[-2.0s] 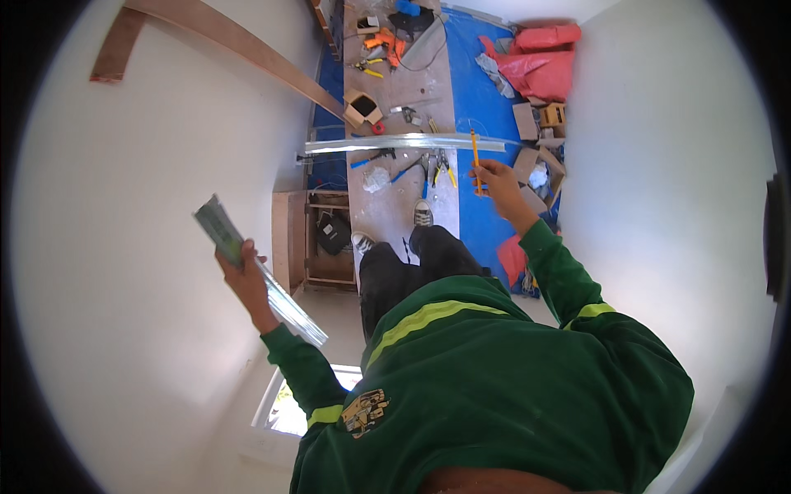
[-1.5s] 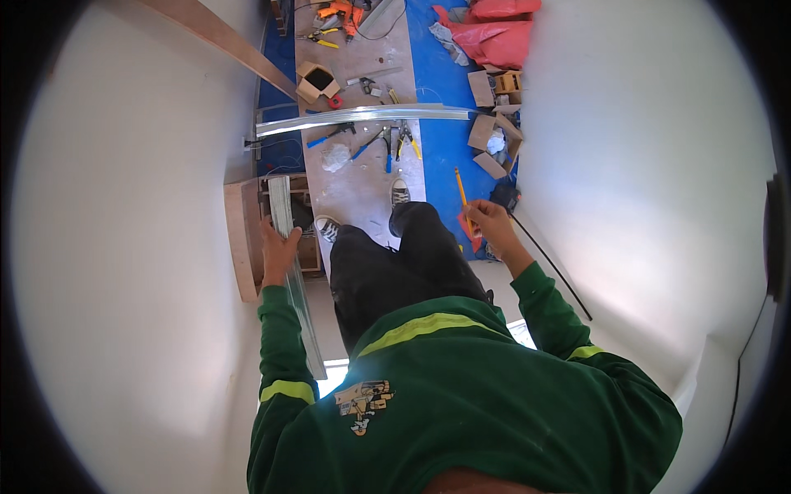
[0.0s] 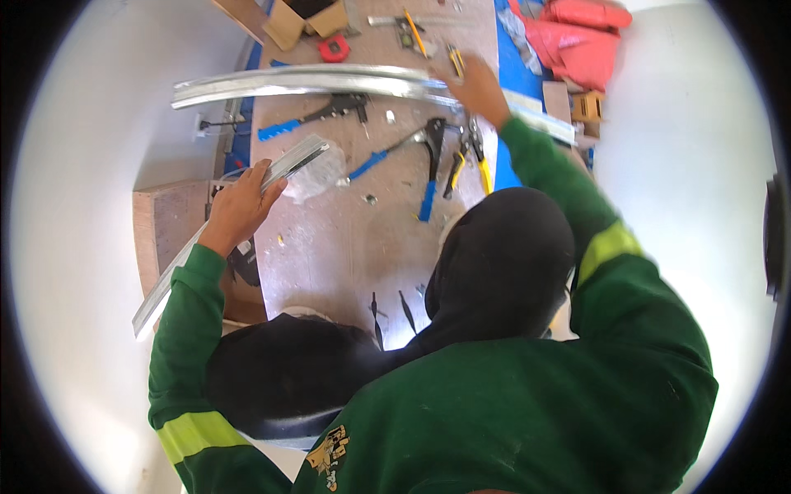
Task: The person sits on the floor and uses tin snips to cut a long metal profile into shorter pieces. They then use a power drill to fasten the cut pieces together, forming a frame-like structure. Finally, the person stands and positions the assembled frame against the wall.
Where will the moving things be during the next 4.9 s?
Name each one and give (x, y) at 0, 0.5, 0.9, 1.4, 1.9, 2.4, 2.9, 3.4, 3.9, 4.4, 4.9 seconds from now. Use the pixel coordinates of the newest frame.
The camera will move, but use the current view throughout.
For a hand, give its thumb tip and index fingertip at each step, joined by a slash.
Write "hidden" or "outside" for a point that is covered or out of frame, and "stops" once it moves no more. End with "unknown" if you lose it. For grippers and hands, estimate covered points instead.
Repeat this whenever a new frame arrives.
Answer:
short silver metal profile: (216, 228) (211, 171) (193, 158) (171, 136) hidden hidden hidden (65, 91) (106, 80) (103, 98) (121, 80)
yellow and black tin snips: (470, 156) (471, 147) (472, 147) (497, 151) outside outside outside outside outside stops
left hand: (280, 183)/(266, 163) (282, 116)/(258, 89) (275, 92)/(248, 51) (255, 66)/(224, 32) unknown
right hand: (432, 76)/(458, 61) (463, 164)/(491, 150) (477, 175)/(496, 157) (483, 167)/(478, 144) (376, 7)/outside (372, 27)/outside (373, 30)/outside (389, 25)/outside (392, 28)/outside (395, 31)/outside (404, 21)/outside

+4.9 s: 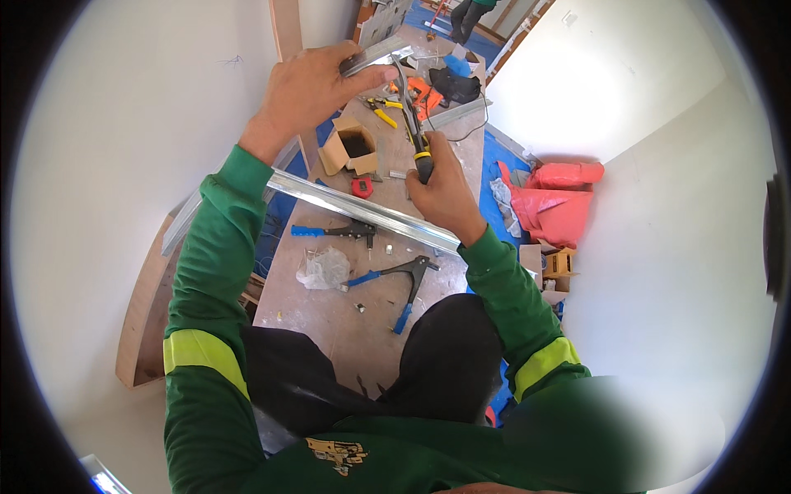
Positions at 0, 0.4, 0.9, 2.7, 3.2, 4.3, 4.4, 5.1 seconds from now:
short silver metal profile: (274, 130) (286, 131) (331, 88) (149, 24) (243, 16) (222, 13) stops
yellow and black tin snips: (414, 123) (412, 131) (474, 117) (315, 229) (339, 197) (328, 189) stops
left hand: (392, 76)/(354, 65) (395, 91)/(359, 73) (327, 102)/(326, 72) unknown
right hand: (414, 175)/(423, 141) (404, 170)/(413, 153) (452, 158)/(464, 148) (352, 272)/(330, 223) (369, 256)/(352, 211) (349, 256)/(339, 202) stops

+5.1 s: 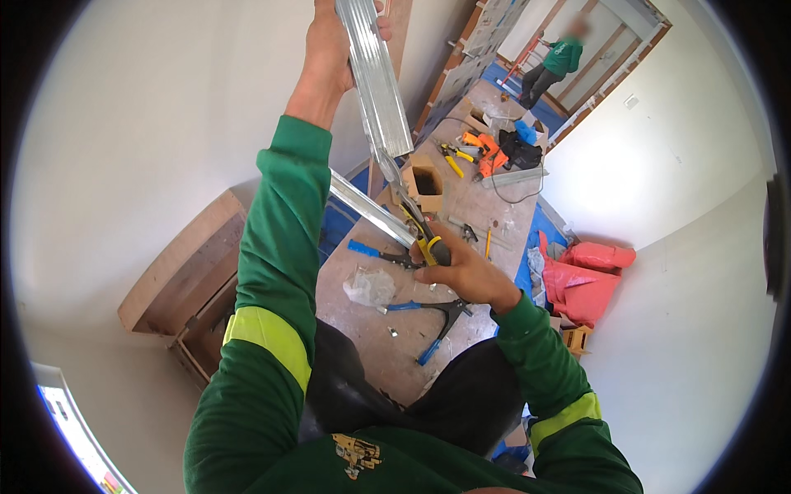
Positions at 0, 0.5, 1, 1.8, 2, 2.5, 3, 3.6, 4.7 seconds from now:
short silver metal profile: (361, 27) (379, 42) (376, 47) (379, 60) (381, 65) (396, 90) (393, 113) (346, 24) outside
yellow and black tin snips: (412, 212) (413, 217) (413, 215) (416, 215) (417, 217) (421, 217) (421, 210) (487, 154) (498, 102)
left hand: outside outside/(391, 14) outside/(390, 15) (338, 8)/(386, 29) (344, 8)/(390, 32) (364, 12)/(403, 34) (380, 10)/(400, 38) outside outside
right hand: (416, 278)/(418, 224) (417, 275)/(422, 221) (421, 274)/(425, 222) (422, 270)/(425, 224) (423, 271)/(427, 225) (427, 273)/(430, 228) (429, 250)/(440, 232) (454, 188)/(464, 184) (454, 133)/(470, 126)

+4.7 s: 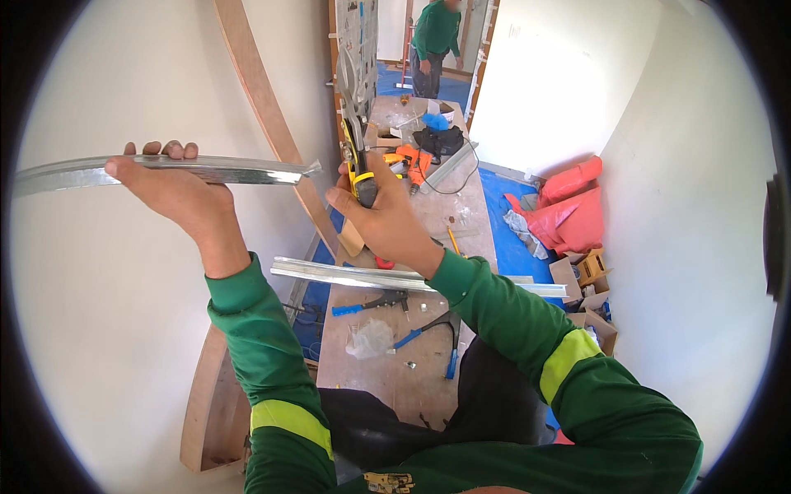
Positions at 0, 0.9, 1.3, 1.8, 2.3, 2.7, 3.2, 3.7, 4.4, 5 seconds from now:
short silver metal profile: (154, 168) (139, 175) (141, 165) (141, 169) (140, 165) (125, 123) (130, 149) (146, 145) (156, 161) (147, 145)
yellow and black tin snips: (355, 142) (316, 108) (317, 93) (318, 105) (319, 118) (273, 153) (415, 184) (420, 180) (354, 238) (338, 252)
left hand: (109, 168)/(143, 143) (61, 199)/(87, 163) (74, 186)/(115, 151) (86, 184)/(128, 155) (89, 180)/(123, 141) (183, 125)/(182, 108) (102, 136)/(137, 118) (107, 130)/(151, 104) (155, 101)/(156, 110) (150, 113)/(122, 111)
right hand: (332, 195)/(346, 177) (284, 148)/(306, 146) (298, 137)/(326, 128) (297, 148)/(321, 130) (298, 158)/(314, 135) (294, 183)/(302, 148) (390, 184)/(397, 183) (444, 155)/(404, 167) (341, 265)/(343, 263) (330, 288)/(326, 269)

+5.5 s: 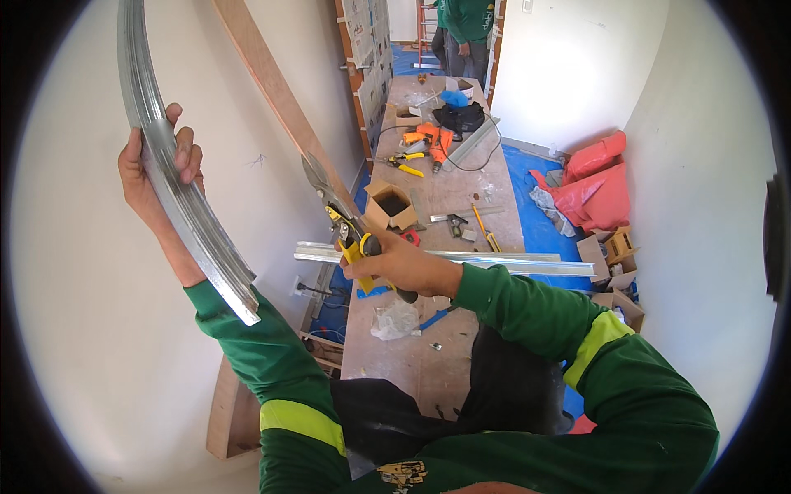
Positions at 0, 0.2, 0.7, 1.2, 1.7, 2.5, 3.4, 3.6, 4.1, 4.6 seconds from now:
short silver metal profile: (161, 154) (155, 160) (151, 161) (137, 166) (139, 168) (208, 147) (319, 141) (342, 149) (359, 148) (367, 153)
yellow and black tin snips: (349, 227) (347, 223) (343, 226) (355, 221) (360, 216) (387, 278) (384, 274) (385, 273) (389, 279) (391, 283)
left hand: (132, 134)/(162, 106) (127, 139)/(157, 104) (126, 136)/(159, 96) (111, 145)/(144, 91) (109, 149)/(138, 96) (195, 93)/(233, 100) (336, 111)/(328, 86) (367, 120)/(345, 92) (391, 134)/(371, 101) (398, 141)/(377, 103)
right hand: (345, 271)/(340, 254) (345, 268)/(341, 253) (341, 272)/(340, 261) (345, 258)/(342, 248) (348, 250)/(346, 242) (403, 307)/(385, 264) (406, 299)/(382, 257) (406, 300)/(382, 257) (408, 309)/(384, 263) (410, 320)/(390, 273)

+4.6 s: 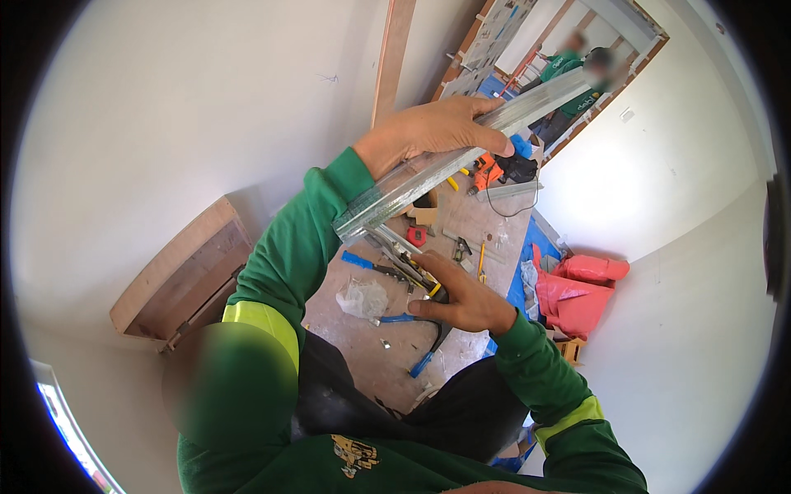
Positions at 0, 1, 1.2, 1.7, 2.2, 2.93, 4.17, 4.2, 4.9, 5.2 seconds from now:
short silver metal profile: (467, 143) (460, 126) (382, 58) (288, 8) (320, 10) (321, 11) (334, 8) (335, 6) (367, 3) (403, 11)
yellow and black tin snips: (410, 268) (415, 273) (432, 254) (419, 206) (430, 198) (429, 196) (447, 197) (448, 195) (467, 185) (463, 187)
left hand: (510, 155)/(498, 111) (493, 152)/(479, 81) (432, 50)/(389, 24) outside outside outside outside outside outside outside
right hand: (410, 311)/(411, 258) (432, 305)/(429, 278) (439, 286)/(443, 253) (411, 258)/(426, 219) (415, 241)/(428, 211) (416, 240)/(429, 214) (427, 234)/(434, 221) (429, 231)/(436, 217) (441, 219)/(446, 202) (440, 223)/(445, 202)

